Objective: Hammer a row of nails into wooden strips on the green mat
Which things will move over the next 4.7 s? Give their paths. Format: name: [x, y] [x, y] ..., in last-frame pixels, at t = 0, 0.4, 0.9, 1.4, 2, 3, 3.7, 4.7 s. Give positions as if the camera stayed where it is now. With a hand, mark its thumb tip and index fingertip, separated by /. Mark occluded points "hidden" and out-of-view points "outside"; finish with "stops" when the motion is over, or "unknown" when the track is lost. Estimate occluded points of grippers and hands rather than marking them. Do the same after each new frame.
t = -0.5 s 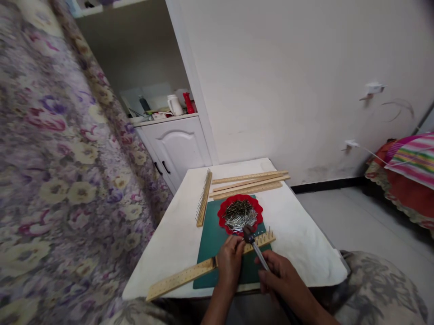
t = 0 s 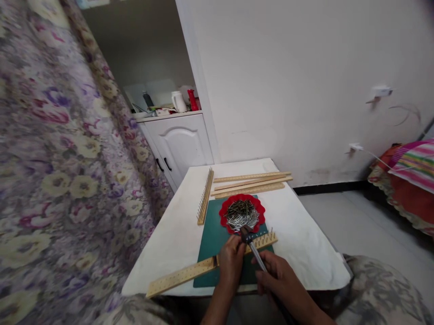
claw hammer: [256, 254] [274, 254] [280, 254] [280, 255] [279, 250] [282, 253] [282, 253] [261, 258]
small metal nail: hidden hidden hidden hidden [237, 237] [248, 257] [247, 244] [246, 243]
left hand: [242, 244]/[245, 249] [243, 244]/[246, 244] [237, 225]/[240, 226] [235, 226]/[238, 229] [237, 236]/[237, 242] [252, 261]/[253, 265] [247, 245]/[249, 249] [246, 247]/[249, 253]
right hand: [257, 274]/[253, 266] [270, 267]/[270, 264] [280, 268]/[277, 267] [278, 271]/[276, 269] [272, 262]/[272, 256] [277, 267]/[277, 262] [278, 269]/[279, 264] [264, 282]/[261, 273]

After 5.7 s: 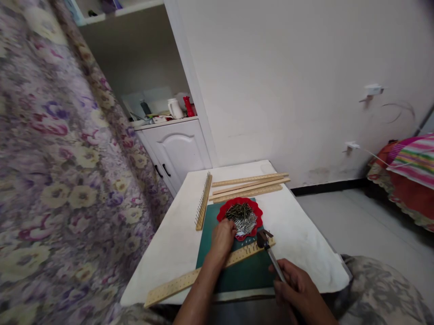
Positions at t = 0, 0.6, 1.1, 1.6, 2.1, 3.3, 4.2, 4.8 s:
claw hammer: [273, 259] [275, 261] [277, 253] [274, 264] [274, 264] [250, 264] [266, 261] [275, 259]
small metal nail: hidden hidden hidden [261, 285] [237, 250] [238, 247] [236, 249] hidden
left hand: [233, 231]/[236, 233] [232, 230]/[234, 232] [251, 264]/[254, 272] [259, 288]/[258, 283] [235, 249]/[239, 252] [238, 250]/[241, 255] [232, 245]/[237, 242] [230, 228]/[233, 230]
right hand: [272, 280]/[273, 275] [274, 280]/[274, 277] [267, 265]/[270, 257] [265, 280]/[268, 270] [269, 278]/[269, 271] [249, 281]/[247, 274] [262, 279]/[263, 274] [272, 276]/[271, 272]

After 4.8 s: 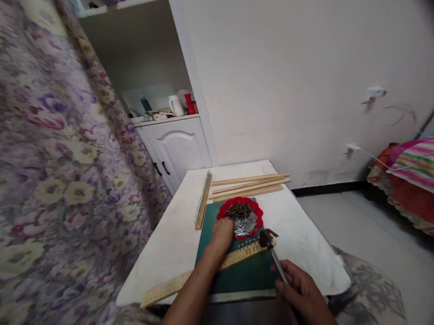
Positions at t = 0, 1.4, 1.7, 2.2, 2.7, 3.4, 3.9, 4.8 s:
claw hammer: [276, 260] [275, 266] [281, 262] [279, 263] [258, 268] [256, 269] [270, 265] [274, 263]
small metal nail: hidden [263, 290] [239, 254] [242, 253] [242, 253] [242, 253] [240, 254] hidden
left hand: [230, 228]/[233, 230] [257, 288]/[257, 288] [240, 256]/[240, 259] [241, 253]/[244, 258] [240, 256]/[244, 260] [239, 257]/[243, 261] [235, 252]/[238, 253] [235, 229]/[237, 232]
right hand: [274, 278]/[272, 274] [266, 285]/[270, 273] [275, 277]/[274, 270] [274, 279]/[274, 273] [256, 287]/[257, 282] [257, 293]/[255, 285] [268, 284]/[267, 279] [273, 283]/[270, 279]

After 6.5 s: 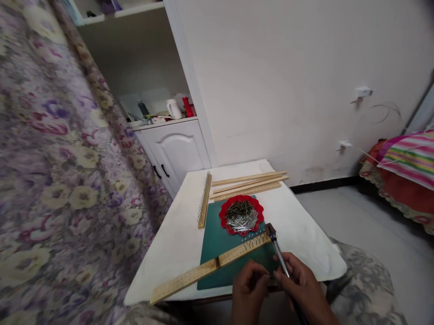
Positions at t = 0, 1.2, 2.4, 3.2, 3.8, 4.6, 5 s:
claw hammer: [279, 253] [269, 254] [249, 255] [264, 252] [258, 254] [272, 252] [277, 251]
small metal nail: [270, 276] [241, 243] [237, 241] [239, 243] [240, 243] [240, 244] hidden
left hand: [268, 277]/[267, 281] [240, 244]/[242, 248] [237, 248]/[239, 254] [241, 247]/[243, 243] [242, 246]/[244, 248] [240, 249]/[243, 245] [234, 229]/[238, 229]
right hand: [273, 270]/[275, 263] [267, 268]/[266, 266] [250, 273]/[248, 267] [261, 267]/[263, 263] [256, 270]/[258, 265] [270, 265]/[269, 262] [276, 265]/[273, 262]

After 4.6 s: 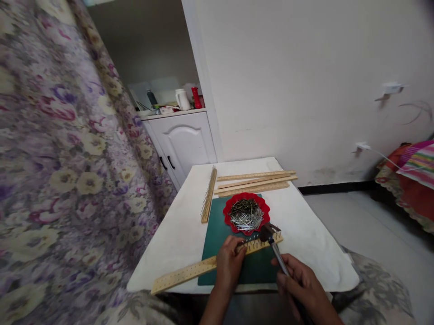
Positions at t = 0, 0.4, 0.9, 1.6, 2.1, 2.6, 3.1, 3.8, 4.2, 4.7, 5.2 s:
claw hammer: [278, 255] [284, 255] [286, 254] [285, 256] [285, 256] [287, 261] [288, 258] [266, 262] [257, 264] [261, 263] [297, 253]
small metal nail: hidden hidden hidden hidden hidden [273, 282] [244, 248] [246, 247] [244, 249] [245, 248] [247, 248]
left hand: [243, 248]/[246, 244] [237, 226]/[241, 227] [236, 226]/[239, 227] [240, 223]/[242, 225] [273, 285]/[276, 295] [267, 280]/[266, 282] [243, 249]/[246, 254] [244, 250]/[247, 253] [241, 252]/[244, 258] [243, 252]/[246, 255] [235, 259]/[237, 249]
right hand: [276, 270]/[274, 266] [283, 270]/[278, 266] [285, 270]/[282, 268] [284, 272]/[280, 269] [279, 274]/[281, 264] [281, 277]/[281, 268] [283, 272]/[281, 265] [269, 288]/[268, 282] [262, 290]/[258, 282] [263, 291]/[262, 284] [296, 268]/[292, 262]

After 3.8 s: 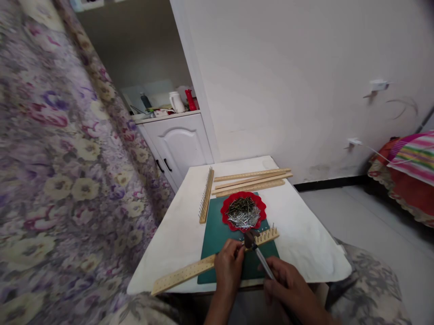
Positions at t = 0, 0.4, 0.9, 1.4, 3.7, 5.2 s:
claw hammer: [261, 257] [253, 260] [257, 259] [291, 247] hidden [292, 252]
wooden strip with dark knot: [217, 259] [217, 259] [217, 259] [218, 260] [226, 255] [226, 255]
left hand: [241, 248]/[244, 251] [239, 250]/[242, 255] [240, 249]/[244, 252] [233, 256]/[235, 247] [246, 213]/[246, 215] [248, 245]/[249, 250]
right hand: [265, 281]/[264, 276] [258, 284]/[254, 277] [259, 285]/[258, 279] [289, 261]/[287, 255] unknown

